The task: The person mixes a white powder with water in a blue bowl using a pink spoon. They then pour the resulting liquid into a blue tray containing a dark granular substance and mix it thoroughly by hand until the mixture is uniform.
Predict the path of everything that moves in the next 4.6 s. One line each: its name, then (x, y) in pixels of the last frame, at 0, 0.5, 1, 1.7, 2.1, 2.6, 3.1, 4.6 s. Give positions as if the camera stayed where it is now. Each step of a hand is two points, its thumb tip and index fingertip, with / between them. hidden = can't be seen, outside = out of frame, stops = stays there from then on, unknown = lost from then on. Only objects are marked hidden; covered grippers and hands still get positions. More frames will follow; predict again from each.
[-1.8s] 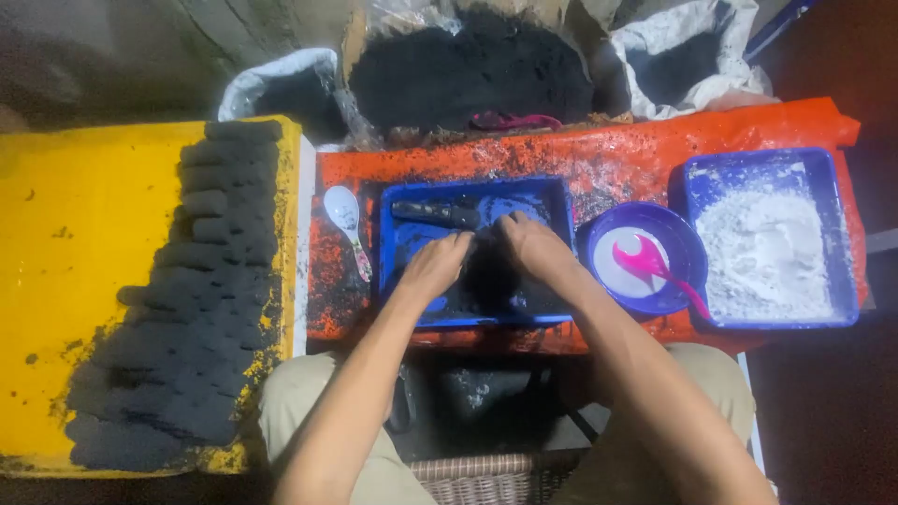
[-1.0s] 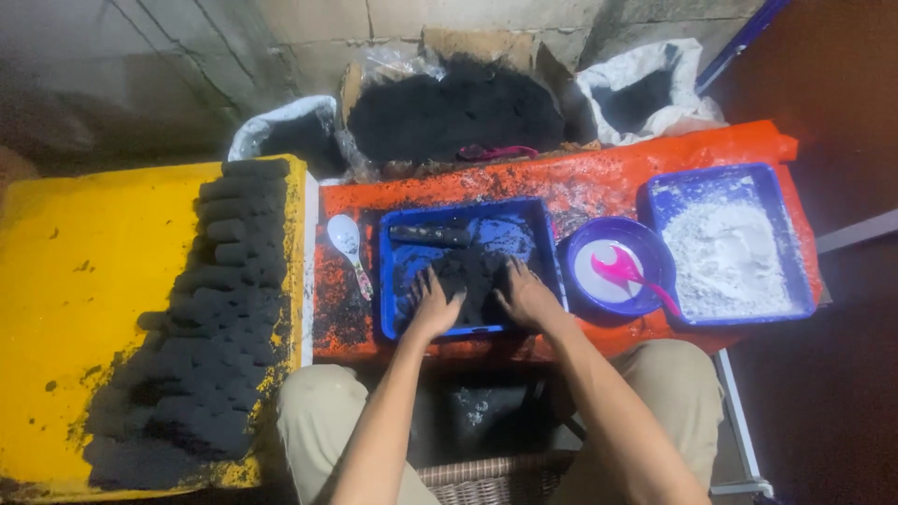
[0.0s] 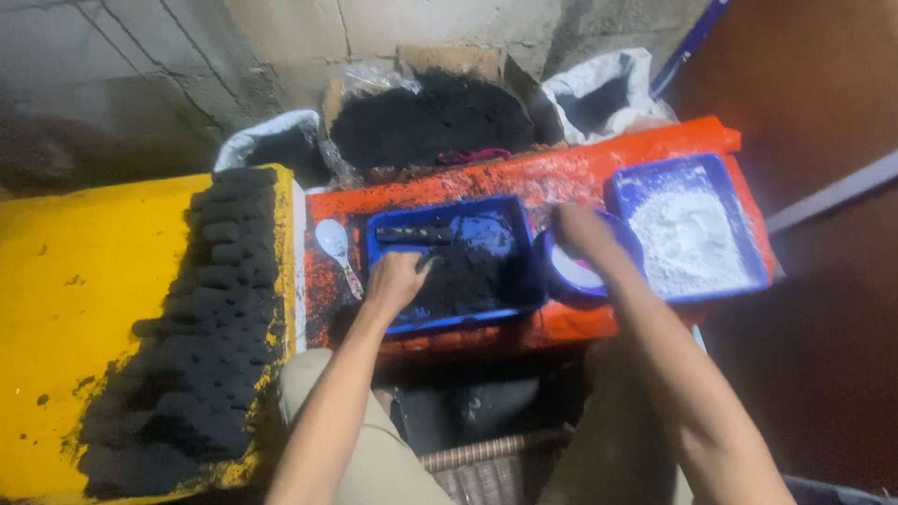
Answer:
round blue plastic bowl: (589, 258) (589, 252) (590, 252) (569, 212) (482, 220) (448, 205) (441, 210) (425, 224)
bright pink plastic spoon: (603, 257) (603, 257) (603, 257) (578, 226) (491, 231) (459, 230) (469, 194) (446, 204)
clump of dark granular mixture: (463, 278) (474, 260) (464, 254) (473, 240) (452, 254) (452, 254) (452, 254) hidden
left hand: (430, 267)/(424, 271) (454, 276)/(453, 263) (443, 273)/(441, 257) (474, 241)/(448, 232) (442, 195)/(440, 211) (405, 177)/(408, 191) (395, 174)/(399, 189) (387, 197)/(400, 191)
right hand: (562, 224)/(558, 225) (627, 220)/(622, 216) (617, 200)/(623, 204) (598, 167)/(598, 169) (514, 174)/(511, 170) (478, 227)/(474, 232) (492, 194)/(484, 184) (474, 216)/(457, 199)

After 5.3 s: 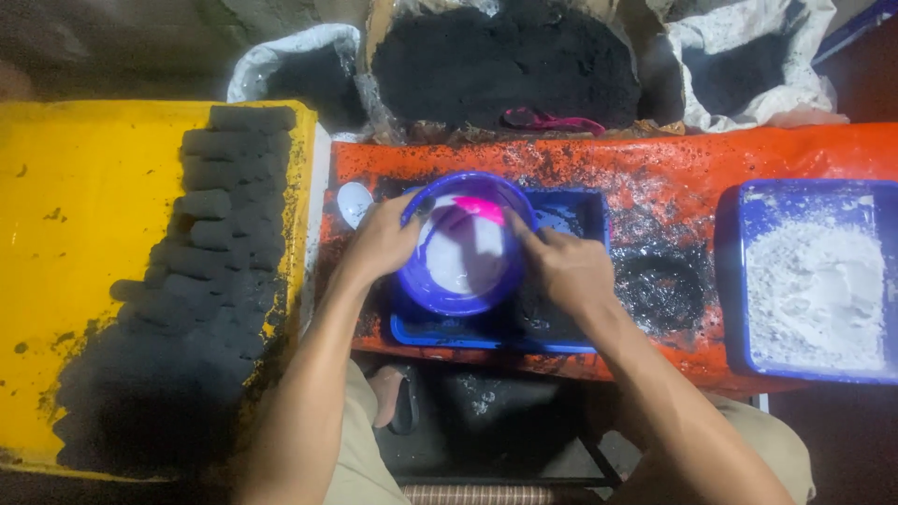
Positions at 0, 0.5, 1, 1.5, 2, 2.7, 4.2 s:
round blue plastic bowl: (466, 243) (466, 252) (458, 252) (455, 264) (453, 264) (445, 239) (458, 238)
bright pink plastic spoon: (495, 215) (484, 240) (457, 276) (452, 261) (466, 237) (487, 255) (465, 282)
left hand: (420, 228)/(440, 203) (426, 236)/(441, 214) (423, 234)/(439, 213) (425, 237)/(440, 223) (425, 237)/(436, 217) (401, 219)/(411, 223) (403, 226)/(408, 191)
right hand: (536, 252)/(521, 231) (527, 264)/(501, 246) (499, 293)/(471, 271) (492, 293)/(463, 268) (500, 271)/(478, 249) (530, 292)/(507, 259) (517, 314)/(483, 279)

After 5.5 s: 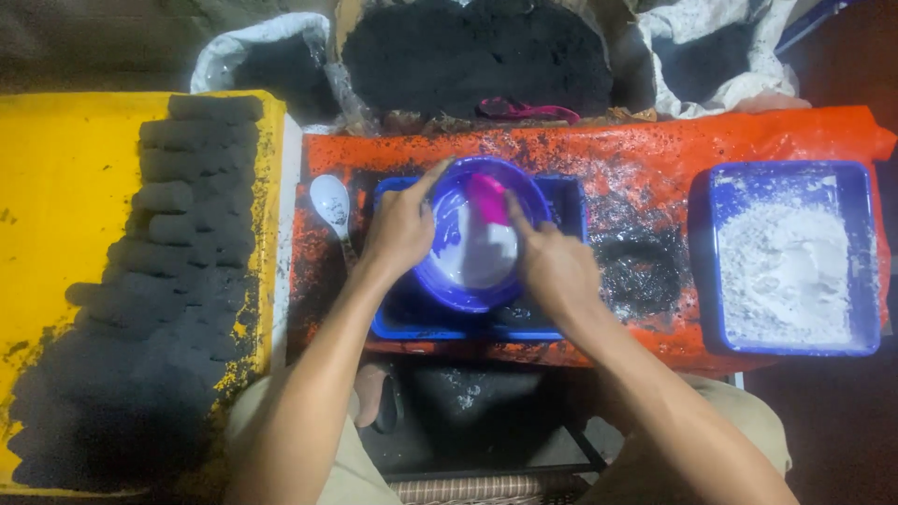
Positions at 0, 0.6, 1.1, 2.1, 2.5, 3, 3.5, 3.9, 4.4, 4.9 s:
round blue plastic bowl: (480, 234) (475, 232) (467, 223) (470, 238) (472, 243) (471, 232) (476, 228) (482, 230) (484, 230) (455, 229)
bright pink plastic spoon: (498, 209) (517, 210) (513, 226) (464, 258) (469, 220) (513, 210) (514, 230) (465, 251) (465, 243) (527, 217)
left hand: (438, 213)/(451, 173) (428, 209)/(443, 166) (415, 205)/(432, 162) (418, 211)/(441, 165) (414, 213)/(442, 167) (409, 206)/(440, 158) (411, 206)/(443, 159) (421, 210)/(455, 164) (422, 209)/(459, 160) (409, 199)/(444, 165)
right hand: (536, 249)/(509, 204) (553, 247)/(526, 207) (553, 272)/(527, 229) (502, 281)/(473, 255) (507, 260)/(490, 247) (544, 256)/(525, 213) (555, 285)/(529, 245) (499, 282)/(475, 252) (495, 278)/(477, 259) (568, 253)/(546, 223)

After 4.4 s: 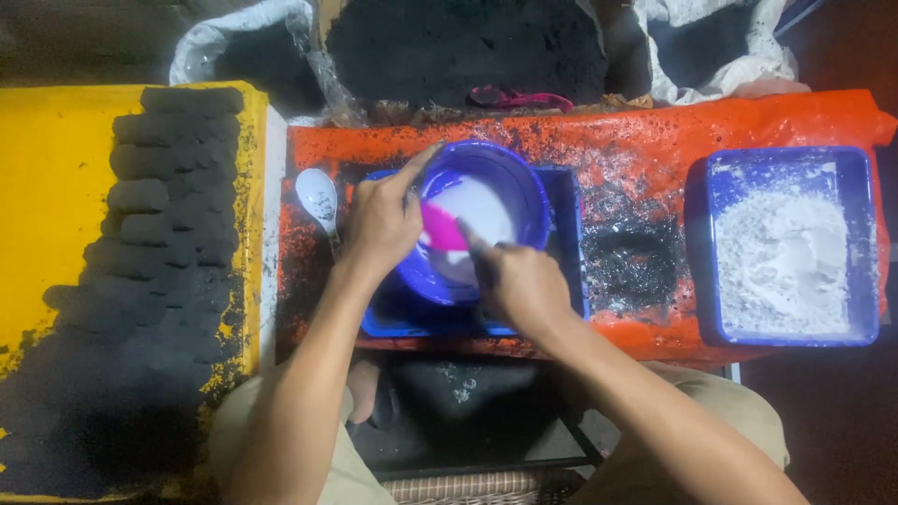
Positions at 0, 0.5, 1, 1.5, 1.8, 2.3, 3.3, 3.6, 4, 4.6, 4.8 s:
round blue plastic bowl: (471, 222) (442, 219) (438, 211) (452, 229) (457, 222) (480, 214) (478, 214) (468, 214) (430, 185) (422, 167) (459, 187)
bright pink plastic spoon: (453, 236) (518, 209) (560, 208) (532, 244) (498, 246) (483, 249) (495, 261) (498, 269) (502, 249) (557, 237) (561, 227)
left hand: (406, 200)/(444, 148) (394, 189)/(429, 153) (397, 184)/(434, 153) (424, 201)/(466, 176) (423, 200)/(470, 176) (451, 221)/(493, 210) (440, 233)/(484, 222) (423, 223)/(470, 207) (350, 171)/(381, 152) (347, 155)/(368, 123) (398, 172)/(426, 147)
right hand: (485, 272)/(466, 252) (560, 245)/(537, 213) (588, 233)/(567, 198) (566, 266)/(548, 249) (533, 264)/(520, 257) (507, 265)/(496, 258) (527, 277)/(507, 264) (523, 291)/(502, 270) (535, 256)/(513, 237) (585, 244)/(575, 227) (585, 234)/(586, 214)

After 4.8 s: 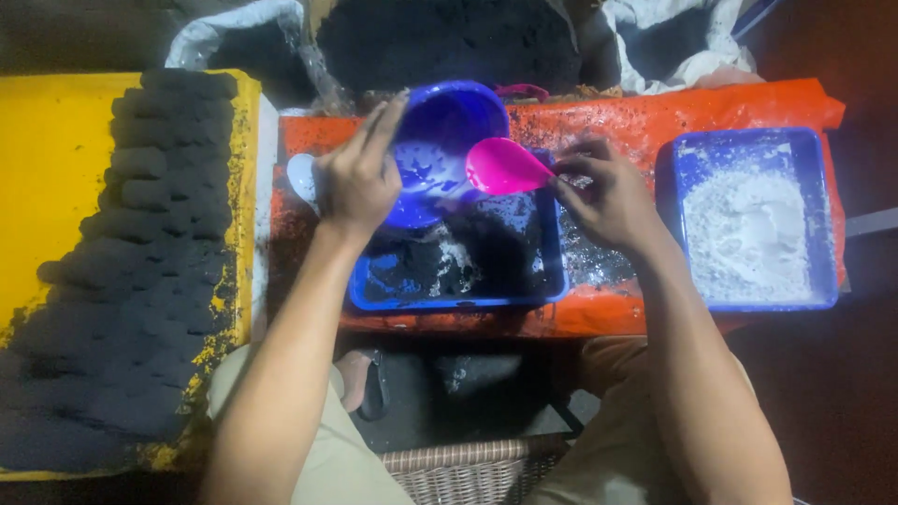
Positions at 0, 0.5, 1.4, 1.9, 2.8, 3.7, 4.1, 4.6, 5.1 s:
round blue plastic bowl: (436, 153) (480, 168) (444, 167) (533, 171) (637, 218) stops
bright pink plastic spoon: (525, 170) (524, 157) (487, 212) (617, 122) (688, 187) (617, 220) stops
black-handled knife: hidden hidden hidden hidden (418, 190) (485, 207) (483, 205) (493, 211) (507, 195)
left hand: (379, 133)/(402, 101) (423, 151)/(452, 118) (397, 154)/(431, 127) (469, 142)/(480, 105) (406, 190)/(410, 182) (468, 231)/(467, 212) (452, 230)/(457, 196) (474, 246)/(481, 210) (426, 226)/(426, 197)
right hand: (549, 184)/(551, 170) (551, 179)/(551, 164) (521, 230)/(518, 219) (608, 162)/(619, 166) (703, 214)/(713, 213) (497, 221)/(495, 195) (505, 217)/(509, 193) (480, 231)/(496, 212) (519, 204)/(527, 185)

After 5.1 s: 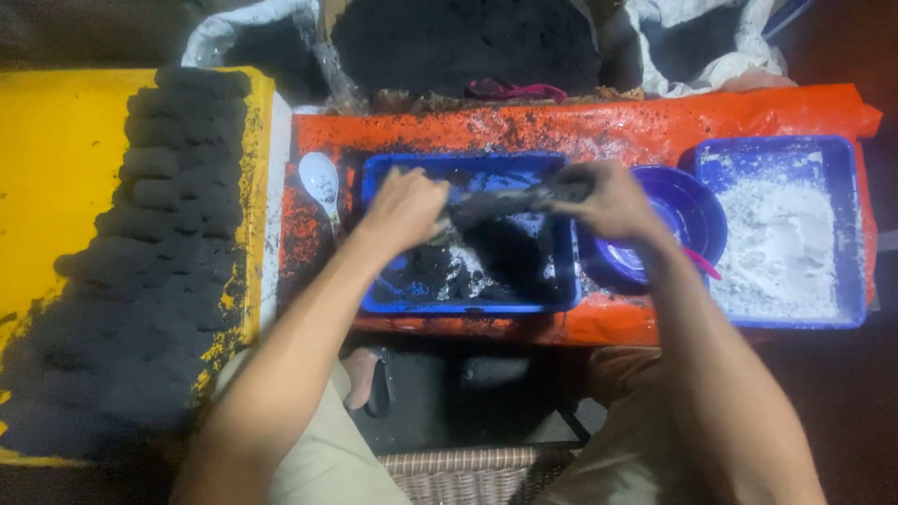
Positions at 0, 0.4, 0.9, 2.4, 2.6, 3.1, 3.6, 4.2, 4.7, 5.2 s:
black-handled knife: (522, 201) (592, 157) (605, 149) (566, 157) stops
clump of dark granular mixture: (478, 258) (478, 258) (478, 258) (440, 245) (440, 241) (411, 233) (386, 215) (379, 220) (382, 225) (393, 229)
left hand: (438, 228)/(439, 199) (420, 231)/(413, 216) (411, 221)/(402, 215) (379, 182)/(379, 177) (377, 179)/(371, 173) (358, 196)/(352, 191) (360, 194)/(349, 185) (358, 195)/(350, 187) (360, 192)/(347, 180) (365, 198)/(360, 189)
right hand: (533, 211)/(543, 191) (596, 163)/(619, 153) (605, 151)/(632, 148) (439, 223)/(446, 203) (468, 210)/(505, 189) (433, 226)/(469, 209) (402, 176)/(414, 162) (378, 196)/(398, 174) (378, 204)/(375, 167) (378, 223)/(374, 224)

